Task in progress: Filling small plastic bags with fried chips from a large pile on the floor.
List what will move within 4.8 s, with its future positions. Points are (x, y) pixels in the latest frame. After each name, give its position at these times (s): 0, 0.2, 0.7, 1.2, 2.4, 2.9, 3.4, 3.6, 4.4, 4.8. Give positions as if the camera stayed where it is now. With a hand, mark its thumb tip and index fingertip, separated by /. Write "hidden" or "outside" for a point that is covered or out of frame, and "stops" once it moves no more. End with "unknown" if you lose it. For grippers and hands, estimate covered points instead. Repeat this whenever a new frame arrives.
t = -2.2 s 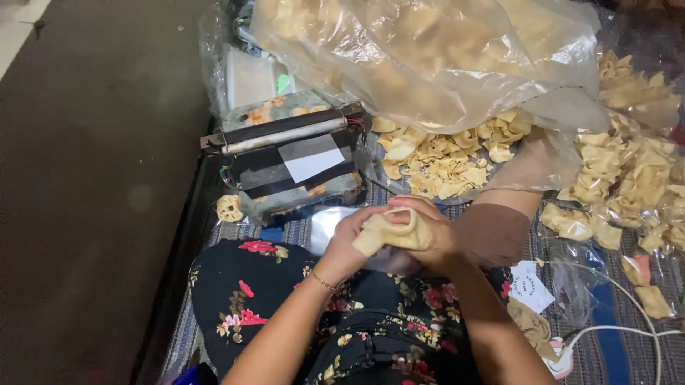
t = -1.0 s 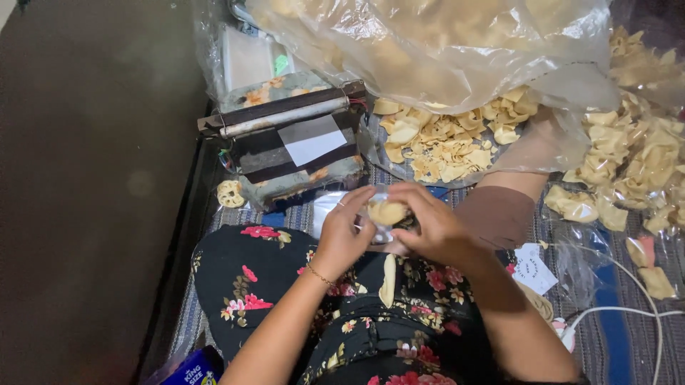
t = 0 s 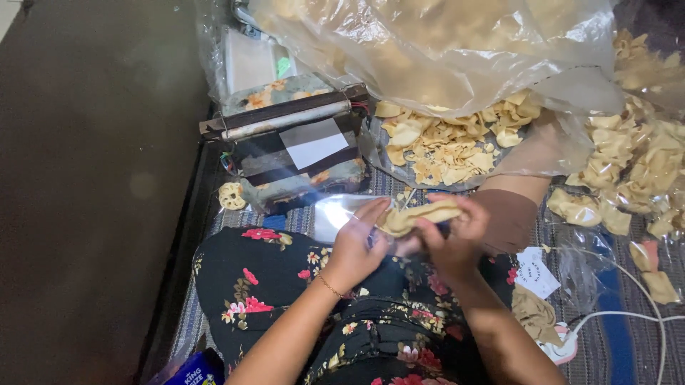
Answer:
small clear plastic bag for chips: (387, 228) (386, 223) (380, 288) (356, 300) (377, 266) (371, 247) (372, 217) (383, 202) (397, 217) (415, 233)
folded pale fried chips: (392, 226) (383, 251) (363, 311) (350, 320) (380, 277) (374, 255) (374, 218) (379, 204) hidden hidden
long curled fried chip: (428, 214) (395, 212) (397, 248) (371, 270) (358, 274) (355, 243) (355, 222) hidden hidden hidden
handful of fried chips: hidden hidden hidden hidden hidden (454, 152) (471, 145) (467, 150) (412, 200) (430, 211)
left hand: (379, 233)/(389, 201) (372, 227)/(379, 184) (385, 290)/(389, 253) (375, 281)/(380, 248) (356, 286)/(366, 261) (367, 261)/(366, 233) (375, 241)/(372, 213) (380, 227)/(370, 185) (395, 244)/(388, 197) (407, 262)/(407, 213)
right hand: (408, 219)/(442, 197) (392, 232)/(402, 202) (414, 232)/(402, 223) (379, 263)/(371, 260) (465, 164)/(447, 149) (446, 179)/(446, 147) (464, 146)/(466, 137) (463, 153)/(456, 139) (442, 191)/(427, 192) (439, 203)/(434, 180)

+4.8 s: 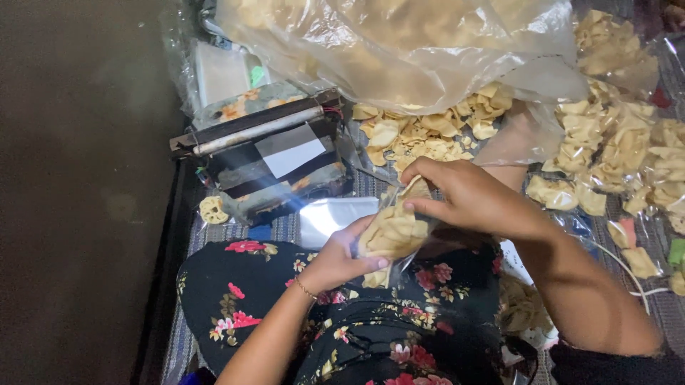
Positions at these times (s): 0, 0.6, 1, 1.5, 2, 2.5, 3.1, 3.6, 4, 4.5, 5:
small clear plastic bag for chips: (392, 237) (394, 278) (392, 260) (392, 255) (382, 235) (376, 215) (390, 229) (392, 231) (374, 283) (375, 260) (384, 233)
handful of fried chips: (405, 214) (397, 270) (393, 254) (398, 250) (384, 227) hidden hidden hidden hidden hidden hidden
small handful of chip pieces: hidden hidden hidden (447, 145) (443, 133) (391, 182) (402, 213) (405, 213) hidden hidden hidden
left hand: (387, 267)/(385, 217) (397, 299)/(402, 266) (393, 279)/(394, 247) (386, 267)/(393, 244) (380, 261)/(367, 208) (382, 236)/(364, 185) (395, 256)/(377, 196) (389, 267)/(380, 203) (381, 282)/(382, 243) (380, 270)/(374, 230) (382, 257)/(372, 214)
right hand: (413, 206)/(406, 183) (418, 259)/(407, 249) (418, 231)/(413, 234) (449, 154)/(445, 142) (438, 139)/(438, 130) (408, 204)/(386, 185) (413, 218)/(400, 198) (445, 198)/(428, 168) (399, 263)/(390, 260) (399, 238)/(386, 238) (418, 215)/(402, 210)

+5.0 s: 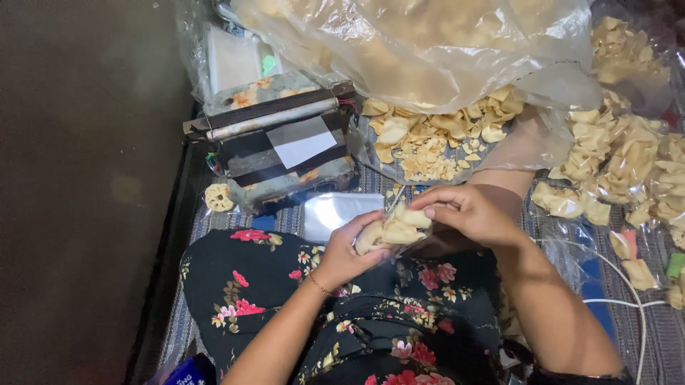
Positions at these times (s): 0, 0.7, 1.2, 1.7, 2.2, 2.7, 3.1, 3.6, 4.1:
small clear plastic bag for chips: (392, 231) (395, 231) (390, 252) (386, 286) (381, 284) (381, 294) (392, 262) (389, 245) (382, 245)
left hand: (389, 254)/(381, 212) (390, 245)/(383, 207) (390, 248)/(386, 219) (388, 274)/(392, 246) (391, 262)/(390, 241) (382, 277)/(388, 257) (396, 239)/(395, 223) (379, 220)/(388, 210) (364, 214)/(381, 210)
right hand: (427, 214)/(411, 209) (425, 231)/(412, 213) (404, 236)/(396, 215) (404, 257)/(404, 257) (395, 251)/(394, 256) (399, 266)/(396, 262) (403, 231)/(400, 230) (411, 222)/(404, 208) (418, 209)/(406, 209)

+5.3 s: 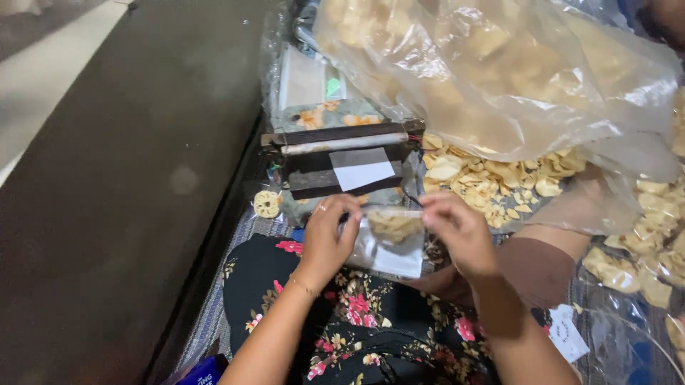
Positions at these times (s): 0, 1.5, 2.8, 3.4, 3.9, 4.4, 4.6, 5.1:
small clear plastic bag for chips: (392, 233) (405, 270) hidden hidden hidden hidden hidden hidden
round wheel-shaped cracker: (267, 203) (267, 203) (267, 203) (267, 203) (275, 199) (275, 223) (346, 254) (429, 293)
round wheel-shaped cracker: hidden hidden hidden hidden (499, 198) (470, 248) (430, 278) (461, 302)
left hand: (357, 215)/(360, 215) (386, 249)/(389, 244) (418, 300)/(405, 272) (269, 214)/(263, 208) (271, 203)/(261, 204) (274, 235)/(256, 208) (337, 261)/(334, 235) (388, 280)/(393, 243)
right hand: (421, 218)/(421, 218) (415, 241)/(408, 239) (645, 272)/(626, 231) (459, 147)/(473, 156) (497, 207)/(510, 197) (480, 253)/(469, 236) (432, 285)/(433, 270) (464, 319)/(447, 289)

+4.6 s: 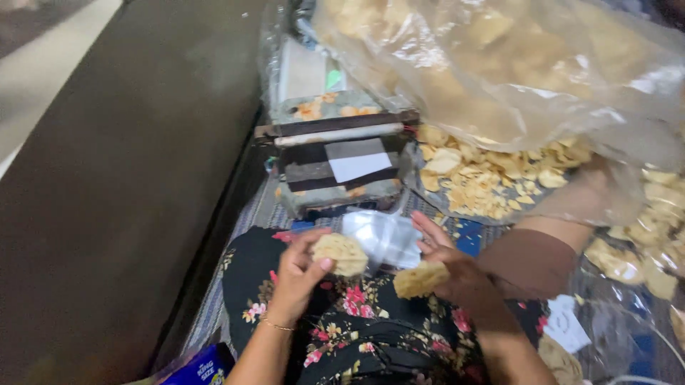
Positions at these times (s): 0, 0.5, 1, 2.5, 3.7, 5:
round wheel-shaped cracker: (339, 255) (422, 295) (449, 365) (450, 263) (411, 326) (310, 271)
round wheel-shaped cracker: (421, 279) (450, 304) (457, 362) (457, 267) (413, 330) (313, 274)
small clear plastic bag for wheel crackers: hidden (399, 250) (435, 316) (443, 270) (412, 319) (312, 269)
left hand: (330, 262)/(327, 237) (378, 281)/(386, 244) (410, 308)/(438, 296) (434, 267)/(457, 242) (415, 320)/(420, 296) (279, 244)/(290, 245)
right hand: (423, 287)/(424, 271) (452, 321)/(437, 291) (473, 382)/(458, 357) (448, 293)/(462, 258) (435, 298)/(431, 277) (385, 292)/(378, 273)

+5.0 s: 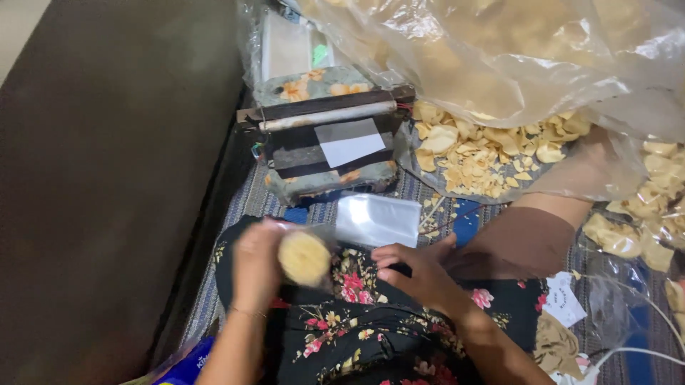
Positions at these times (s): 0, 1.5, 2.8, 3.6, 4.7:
round wheel-shaped cracker: (304, 258) (248, 191) stops
round wheel-shaped cracker: (307, 261) (252, 209) stops
small clear plastic bag for wheel crackers: (306, 255) (248, 198) stops
left hand: (270, 231)/(282, 232) (365, 234)/(358, 207) (355, 229)/(366, 212) (365, 216)/(369, 215) (367, 216)/(370, 213)
right hand: (382, 275)/(374, 256) (449, 155)/(439, 128) (432, 155)/(422, 139) (417, 167)/(431, 153) (421, 175)/(423, 150)

